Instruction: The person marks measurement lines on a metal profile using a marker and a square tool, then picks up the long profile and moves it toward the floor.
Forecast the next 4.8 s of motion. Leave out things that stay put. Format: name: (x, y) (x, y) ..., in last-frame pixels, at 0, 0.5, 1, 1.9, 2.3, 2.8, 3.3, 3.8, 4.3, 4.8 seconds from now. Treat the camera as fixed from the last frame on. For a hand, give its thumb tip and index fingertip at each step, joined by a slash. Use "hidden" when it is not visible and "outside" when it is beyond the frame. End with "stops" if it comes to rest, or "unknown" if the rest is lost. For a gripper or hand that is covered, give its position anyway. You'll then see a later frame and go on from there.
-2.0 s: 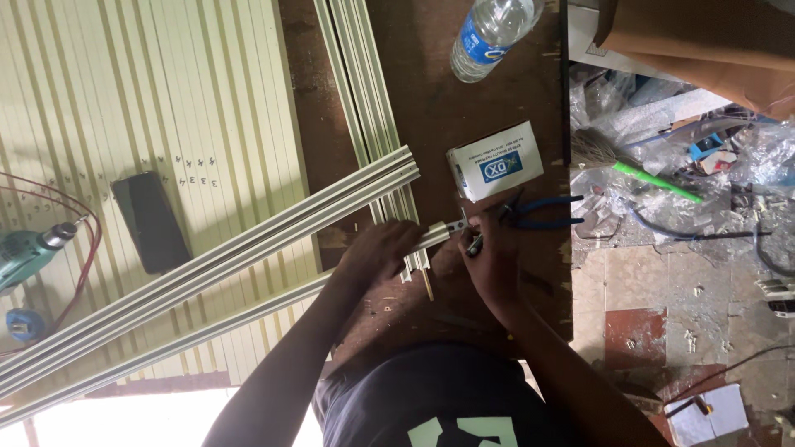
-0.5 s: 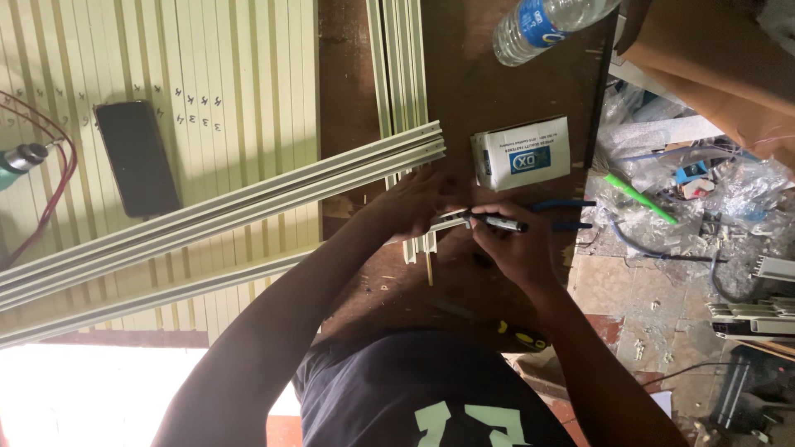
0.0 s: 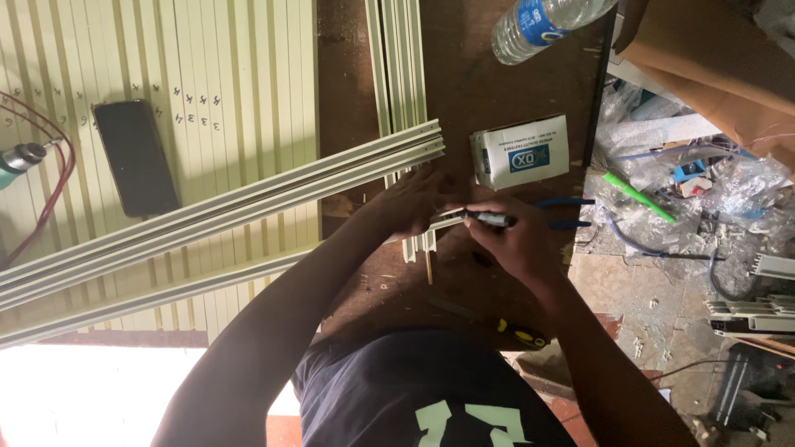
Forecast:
black marker pen: (489, 219) (490, 230) (514, 238) (491, 244) (483, 243) (523, 257) (495, 222) (482, 220) (520, 216) (479, 223)
left hand: (426, 221)/(465, 206) (429, 220)/(467, 207) (429, 228)/(466, 195) (422, 232)/(448, 220) (434, 227)/(468, 194) (443, 224)/(471, 214) (440, 226)/(469, 214) (438, 228)/(468, 210) stops
right hand: (467, 224)/(473, 208) (469, 232)/(470, 217) (492, 224)/(494, 212) (473, 234)/(475, 218) (467, 234)/(472, 218) (501, 238)/(493, 223) (471, 227)/(474, 214) (461, 227)/(471, 216) (489, 217)/(492, 207) (454, 229)/(457, 212)

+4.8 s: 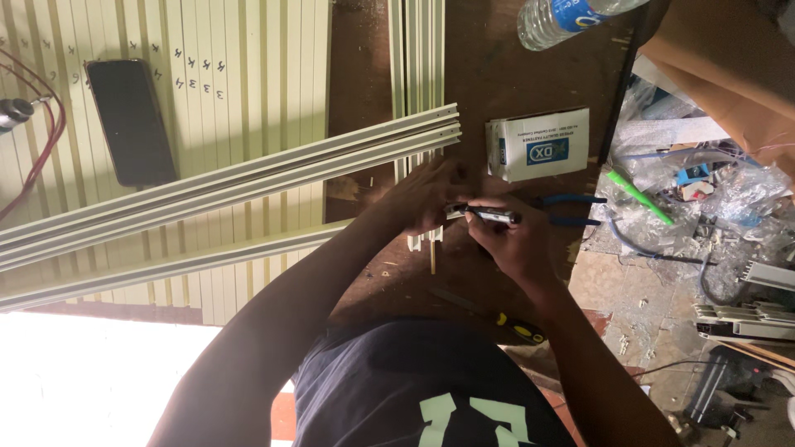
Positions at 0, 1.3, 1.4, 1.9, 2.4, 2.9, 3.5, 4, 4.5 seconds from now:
black marker pen: (492, 215) (526, 247) (520, 248) (463, 246) (424, 197) (329, 192) (292, 239) outside hidden
small metal bracket with holes: (456, 210) (518, 221) (515, 224) (551, 227) stops
long cream metal profile: (224, 256) (230, 253) (233, 250) (227, 253) (249, 251) (230, 278) (223, 305) outside outside
long cream metal profile: (230, 196) (230, 196) (230, 196) (230, 196) (230, 196) (230, 196) (242, 266) outside outside
long cream metal profile: (226, 179) (226, 179) (226, 179) (226, 179) (226, 179) (226, 179) (247, 240) outside outside
left hand: (448, 217)/(477, 200) (453, 220)/(474, 173) (455, 221)/(472, 171) (264, 260)/(250, 195) (257, 334)/(220, 302) (178, 361)/(169, 333) (109, 326)/(129, 287) outside unknown
right hand: (466, 219)/(470, 202) (512, 236)/(531, 219) (510, 236)/(526, 218) (451, 223)/(454, 199) (414, 204)/(411, 183) (344, 246)/(311, 182) (308, 302)/(271, 237) unknown

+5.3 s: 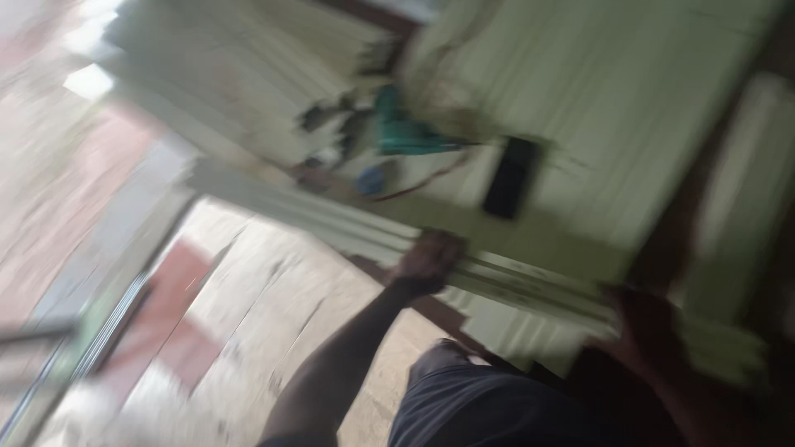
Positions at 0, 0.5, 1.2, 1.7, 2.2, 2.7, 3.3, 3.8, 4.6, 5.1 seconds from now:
black marker pen: hidden (645, 312) outside outside (787, 292) (788, 299) outside outside (778, 281) outside
small metal bracket with holes: outside outside outside outside outside outside (793, 258) (785, 255) (777, 255) (777, 256)
long cream metal profile: (472, 283) (466, 258) (491, 248) stops
long cream metal profile: (476, 269) (467, 246) (499, 229) (495, 235) stops
long cream metal profile: (479, 256) (458, 234) (468, 216) (470, 219) (480, 223) (484, 223) (480, 223) (476, 224) stops
left hand: (447, 266)/(458, 240) (439, 267)/(459, 218) (621, 248)/(634, 235) (656, 258)/(652, 236) (674, 278)/(739, 268) (687, 275)/(733, 267) (682, 279)/(726, 273) (680, 277)/(723, 272) (676, 280)/(723, 272) (675, 281)/(725, 271)
right hand: (584, 338)/(598, 280) (605, 328)/(642, 290) outside outside (752, 287)/(764, 276) (743, 290)/(761, 284) (793, 282)/outside (770, 283)/(777, 271) (756, 279)/(772, 280) (763, 280)/(772, 266)

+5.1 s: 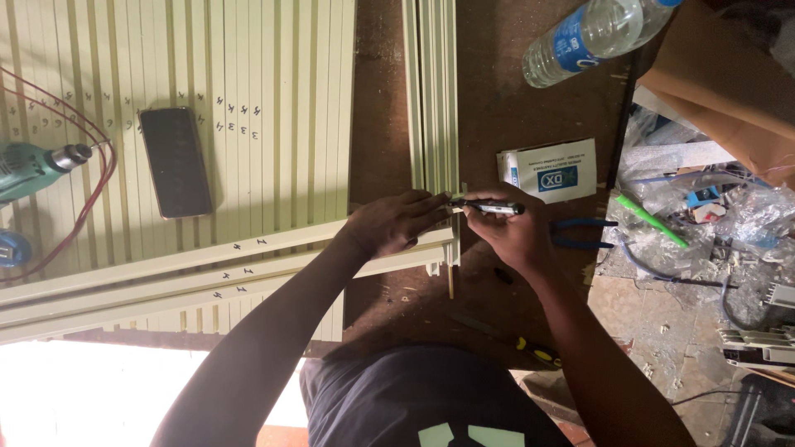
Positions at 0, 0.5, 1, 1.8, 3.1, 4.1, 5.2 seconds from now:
black marker pen: (489, 207) (522, 199) (495, 205) (525, 188) (530, 229) (492, 199) (483, 201)
small metal bracket with holes: (455, 204) (458, 198) (467, 192) (499, 175) (463, 195) (458, 197) (456, 194)
left hand: (422, 230)/(449, 208) (417, 232)/(449, 205) (408, 222)/(430, 191) (399, 201)/(402, 174) (451, 198)/(477, 185) (453, 205)/(474, 187) (454, 204)/(476, 186)
right hand: (466, 214)/(468, 200) (477, 198)/(484, 189) (471, 215)/(475, 181) (501, 202)/(510, 161) (503, 225)/(508, 199) (470, 205)/(484, 201) (464, 202)/(479, 203)

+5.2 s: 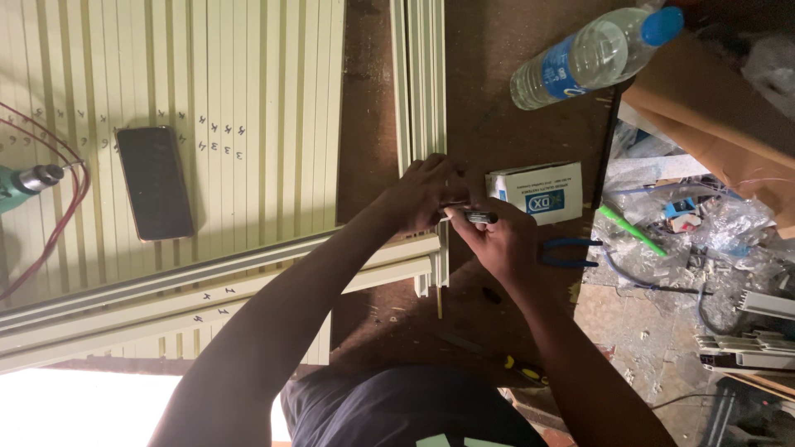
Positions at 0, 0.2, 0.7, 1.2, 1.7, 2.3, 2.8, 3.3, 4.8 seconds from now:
black marker pen: (476, 216) (541, 213) (486, 230) (517, 254) (505, 255) (485, 254) (481, 247) (488, 248) (494, 255)
small metal bracket with holes: (448, 209) (458, 211) (468, 208) (492, 225) (477, 226) (462, 223) (457, 220) stops
long cream metal profile: (205, 297) (205, 297) (205, 297) (205, 297) (221, 294) (227, 293) (225, 296) (226, 303) (223, 296)
long cream metal profile: (205, 271) (201, 274) (205, 280) (214, 282) (222, 265) stops
left hand: (447, 218)/(468, 201) (451, 216)/(470, 199) (430, 208)/(457, 181) (393, 250)/(407, 236) (405, 246)/(417, 232) (409, 250)/(436, 223) (421, 255)/(452, 229) stops
right hand: (457, 218)/(472, 218) (506, 208)/(508, 199) (469, 224)/(481, 207) (496, 244)/(513, 225) (482, 242)/(494, 229) (467, 241)/(477, 226) (465, 236)/(471, 223) (465, 237)/(475, 222) (474, 241)/(481, 224)

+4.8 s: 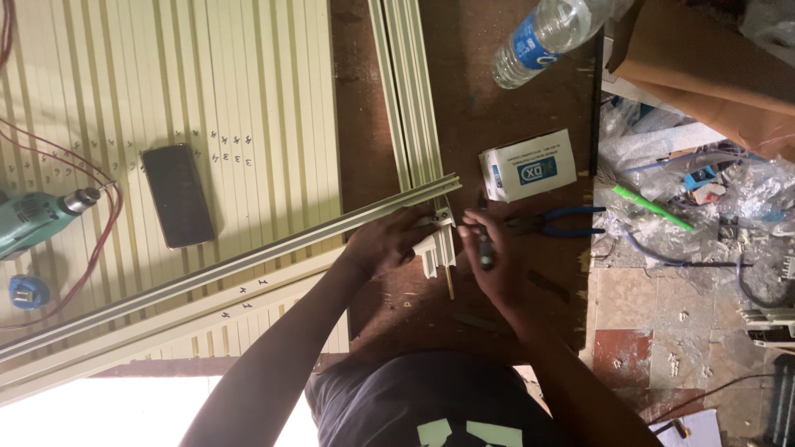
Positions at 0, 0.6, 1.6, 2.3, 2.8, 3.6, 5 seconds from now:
black marker pen: (483, 245) (479, 226) (494, 225) (466, 229) (500, 228) (532, 240) (523, 158)
small metal bracket with holes: (445, 216) (444, 221) (443, 223) (438, 223) (444, 220) (501, 215) (502, 150)
white box with blue logo: (529, 166) (529, 166) (529, 166) (529, 166) (529, 166) (529, 166) (544, 107)
left hand: (415, 250)/(441, 225) (412, 252)/(440, 228) (418, 251)/(439, 232) (419, 251)/(439, 231) (415, 252)/(441, 229) (379, 215)/(370, 205) (410, 210)/(410, 201)
right hand: (463, 232)/(468, 215) (460, 229)/(461, 217) (466, 225)/(468, 214) (443, 233)/(447, 218) (477, 217)/(478, 204) (509, 228)/(520, 210) (508, 170)/(513, 148)

